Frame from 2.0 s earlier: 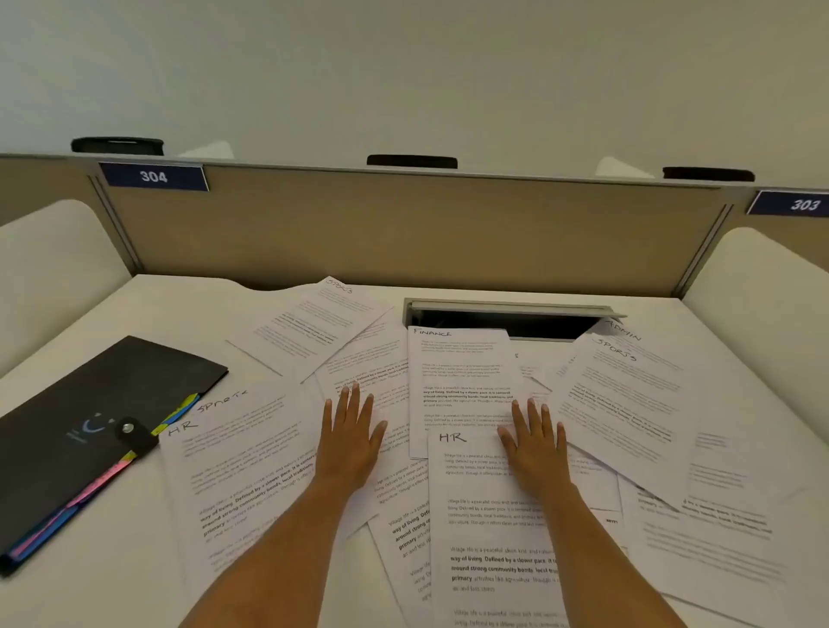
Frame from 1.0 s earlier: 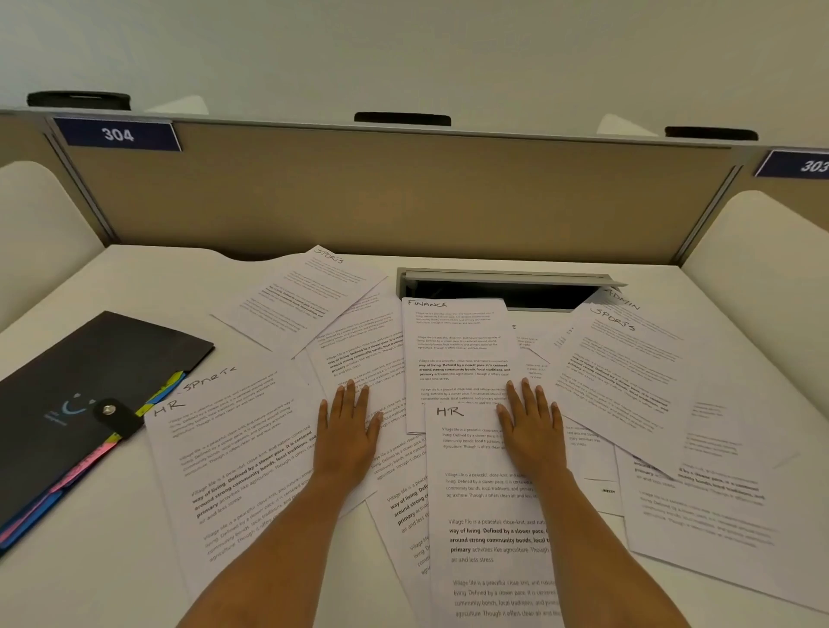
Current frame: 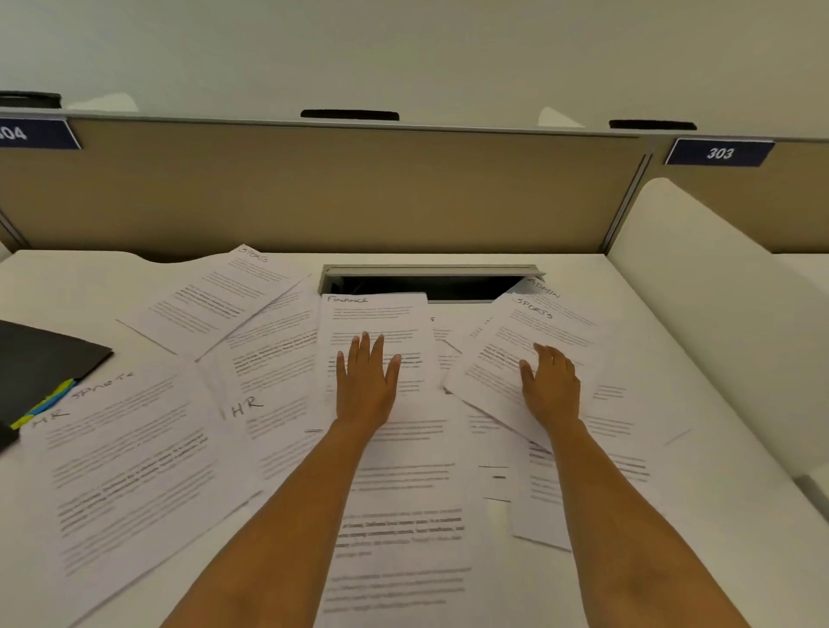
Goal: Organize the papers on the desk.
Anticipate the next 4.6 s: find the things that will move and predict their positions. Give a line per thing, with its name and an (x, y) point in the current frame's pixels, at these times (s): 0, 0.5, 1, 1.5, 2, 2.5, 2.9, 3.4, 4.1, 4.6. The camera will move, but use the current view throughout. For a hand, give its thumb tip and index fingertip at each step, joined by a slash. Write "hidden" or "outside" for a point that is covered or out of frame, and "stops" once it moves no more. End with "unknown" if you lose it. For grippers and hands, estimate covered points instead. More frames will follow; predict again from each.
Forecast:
printed sheet labeled SPORTS: (531, 363) (540, 371) (528, 364) (454, 353) (447, 359) (485, 416) stops
printed sheet labeled ADMIN: (531, 287) (531, 287) (531, 287) (545, 342) (559, 329) (517, 299) (444, 320) (433, 328) (489, 372) (502, 372)
left hand: (394, 356)/(377, 330) (483, 388)/(456, 358) (476, 362)/(456, 355) (398, 356)/(388, 343) (423, 347)/(413, 330) (475, 324)/(477, 326) (423, 355)/(416, 344) (407, 363)/(405, 349) (445, 381)/(450, 373) (373, 391)/(361, 377)
right hand: (526, 361)/(540, 345) (581, 379)/(611, 373) (593, 366)/(589, 355) (565, 359)/(601, 363) (637, 311)/(628, 307) (617, 288)/(611, 279) (601, 371)/(603, 360) (604, 390)/(619, 373) (597, 353)/(591, 362) (566, 397)/(567, 386)

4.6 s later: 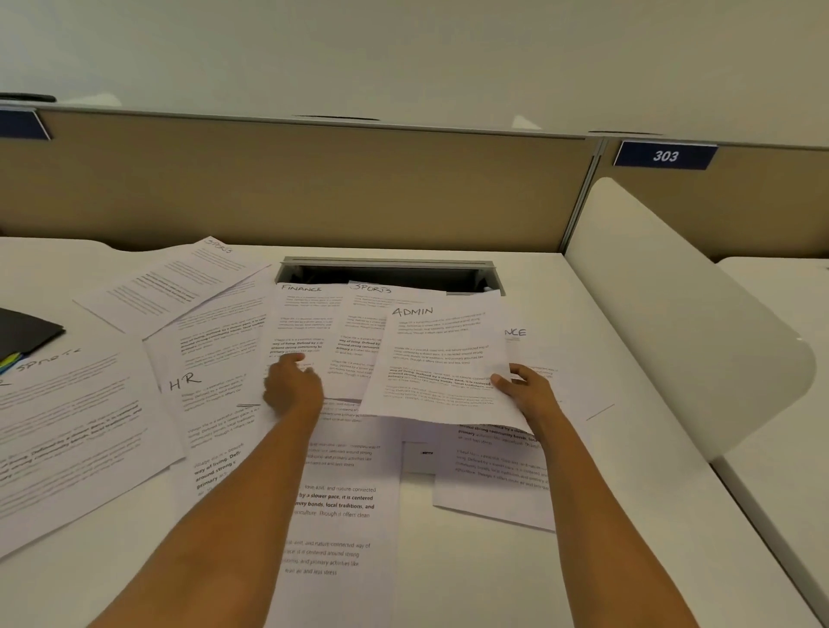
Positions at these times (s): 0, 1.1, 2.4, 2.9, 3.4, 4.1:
printed sheet labeled SPORTS: (358, 339) (358, 339) (358, 339) (358, 339) (358, 339) (396, 346)
printed sheet labeled ADMIN: (447, 360) (370, 360) (384, 366) (389, 365) (455, 368) (474, 363)
printed sheet labeled FINANCE: (298, 330) (298, 330) (298, 330) (298, 330) (305, 334) (381, 328)
printed sheet labeled HR: (334, 492) (342, 504) (342, 504) (342, 504) (342, 504) (388, 507)
printed sheets labeled HR, FINANCE and SPORTS: (505, 443) (505, 443) (528, 414) (518, 411) (560, 414) (560, 414)
left hand: (305, 369)/(296, 357) (311, 336)/(313, 340) (333, 351)/(326, 348) (340, 351)/(336, 348) (326, 374)/(281, 354) (355, 365)/(353, 355)
right hand: (491, 379)/(497, 370) (425, 366)/(434, 357) (609, 369)/(614, 370) (501, 342)/(507, 344) (502, 367)/(513, 363) (518, 373)/(538, 373)

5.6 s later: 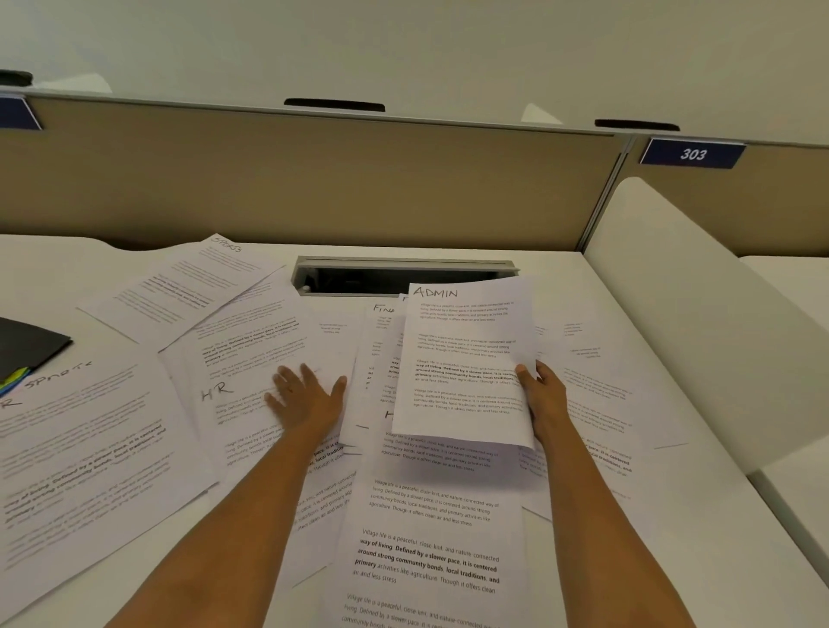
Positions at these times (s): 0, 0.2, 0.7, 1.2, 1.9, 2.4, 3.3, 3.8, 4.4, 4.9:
printed sheet labeled ADMIN: (466, 363) (459, 369) (458, 377) (458, 379) (459, 382) (460, 375) (426, 388) (425, 297) (423, 314) (427, 351)
printed sheet labeled ADMIN: (244, 334) (244, 334) (281, 326) (276, 313) (268, 315) (257, 233) hidden hidden hidden hidden
printed sheet labeled HR: (278, 453) (303, 462) (309, 474) stops
left hand: (339, 378)/(298, 365) (353, 379)/(339, 367) (273, 371)/(223, 371) (238, 383)/(226, 368) (221, 371)/(219, 373) (218, 241)/(216, 233) (351, 391)/(338, 382) (359, 311)/(346, 292) (362, 315)/(363, 317) (298, 337)/(298, 327)
right hand: (519, 366)/(527, 360) (508, 371)/(516, 364) (506, 376)/(516, 371) (508, 378)/(513, 371) (508, 380)/(514, 370) (508, 377)/(512, 370) (465, 377)/(463, 373) (474, 305)/(479, 293) (450, 339)/(452, 328) (467, 350)/(473, 346)

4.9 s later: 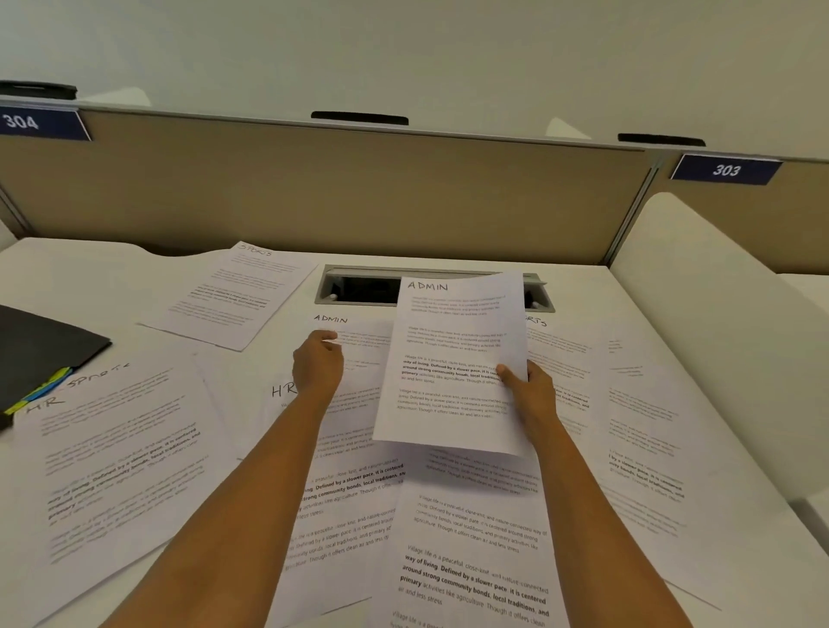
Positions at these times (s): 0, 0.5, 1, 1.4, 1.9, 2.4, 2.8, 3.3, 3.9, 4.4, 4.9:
printed sheet labeled ADMIN: (355, 343) (349, 339) (344, 283) (347, 184) (425, 371) (432, 404) (456, 294) (456, 315) (398, 272) (459, 291) (457, 329)
left hand: (329, 345)/(328, 335) (326, 362)/(285, 353) (289, 266)/(282, 261) (278, 169)/(276, 174) (367, 334)/(353, 325) (382, 396)/(375, 391) (393, 311)/(382, 296) (396, 302)/(392, 292) (368, 295)/(358, 281) (352, 311)/(335, 289) (355, 311)/(354, 308)
right hand: (497, 363)/(502, 359) (492, 367)/(496, 363) (491, 368)/(496, 366) (491, 362)/(494, 355) (481, 380)/(483, 393) (466, 397)/(463, 398) (490, 328)/(492, 319) (483, 333)/(490, 324) (496, 339)/(497, 326) (518, 321)/(527, 308) (525, 330)/(535, 322)

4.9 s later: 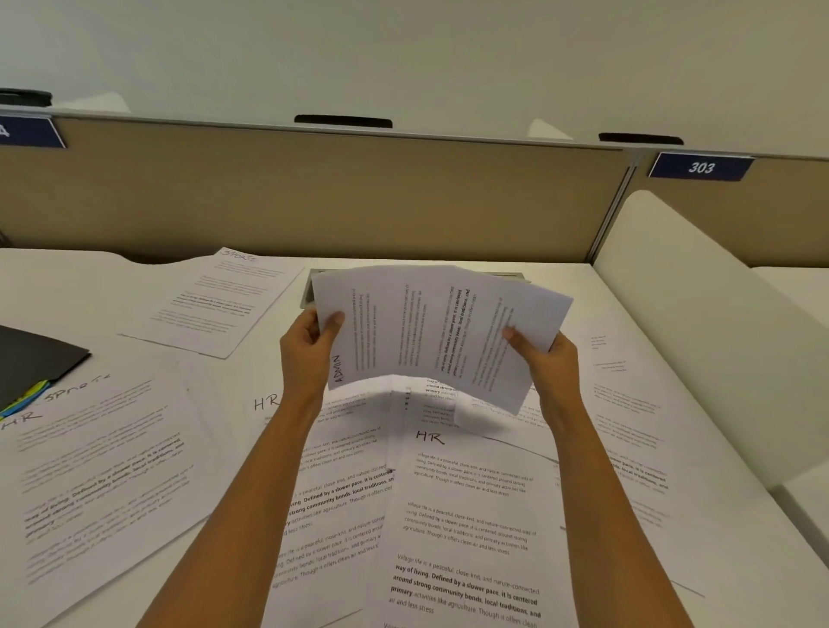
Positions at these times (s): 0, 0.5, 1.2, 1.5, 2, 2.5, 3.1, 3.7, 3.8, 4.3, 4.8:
printed sheet labeled ADMIN: (434, 330) (446, 341) (431, 352) (446, 346) (446, 348) (444, 346) (442, 349) (446, 338) (451, 337) hidden hidden
printed sheet labeled ADMIN: hidden hidden hidden (372, 368) (374, 368) (352, 353) (351, 320) (356, 199) (365, 191) (405, 334) (405, 417)
printed sheet labeled HR: (326, 492) (326, 492) (326, 492) (326, 492) (326, 492) (323, 494) (318, 510) stops
left hand: (338, 315)/(337, 312) (350, 331)/(314, 324) (384, 354)/(385, 352) (365, 353)/(346, 345) (375, 363)/(359, 364) (340, 348)/(316, 344) (314, 319)/(305, 312) (304, 158)/(297, 158) (304, 159)/(296, 163) (344, 296)/(323, 284) (360, 424)/(355, 413)
right hand: (508, 329)/(517, 320) (492, 346)/(506, 339) (474, 373)/(475, 367) (484, 365)/(488, 359) (483, 364)/(489, 358) (484, 365)/(488, 358) (484, 365)/(488, 359) (489, 361)/(490, 354) (490, 359)/(491, 351) (471, 363)/(469, 356) (452, 425)/(454, 422)

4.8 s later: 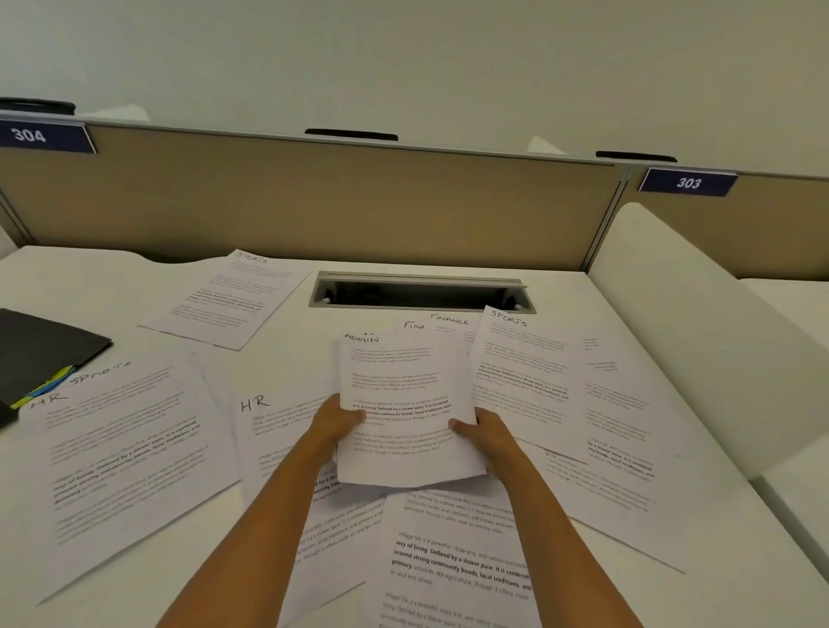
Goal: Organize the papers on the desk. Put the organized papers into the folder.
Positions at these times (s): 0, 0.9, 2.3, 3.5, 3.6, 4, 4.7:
printed sheet labeled ADMIN: (407, 407) (401, 345) (381, 363) (299, 338) (270, 344) (147, 368) (116, 391)
black folder with colored tabs: (39, 355) (39, 355) (39, 355) (39, 355) (39, 355) (39, 355) (23, 412)
left hand: (365, 411)/(359, 403) (359, 335)/(357, 318) (284, 352)/(277, 333) (228, 341)/(228, 341) (200, 344)/(207, 336) (83, 337)/(104, 331) outside
right hand: (451, 414)/(453, 413) (435, 362)/(440, 346) (457, 355)/(468, 347) (353, 368)/(372, 361) (319, 371)/(343, 362) (200, 382)/(213, 368) (140, 403)/(162, 391)

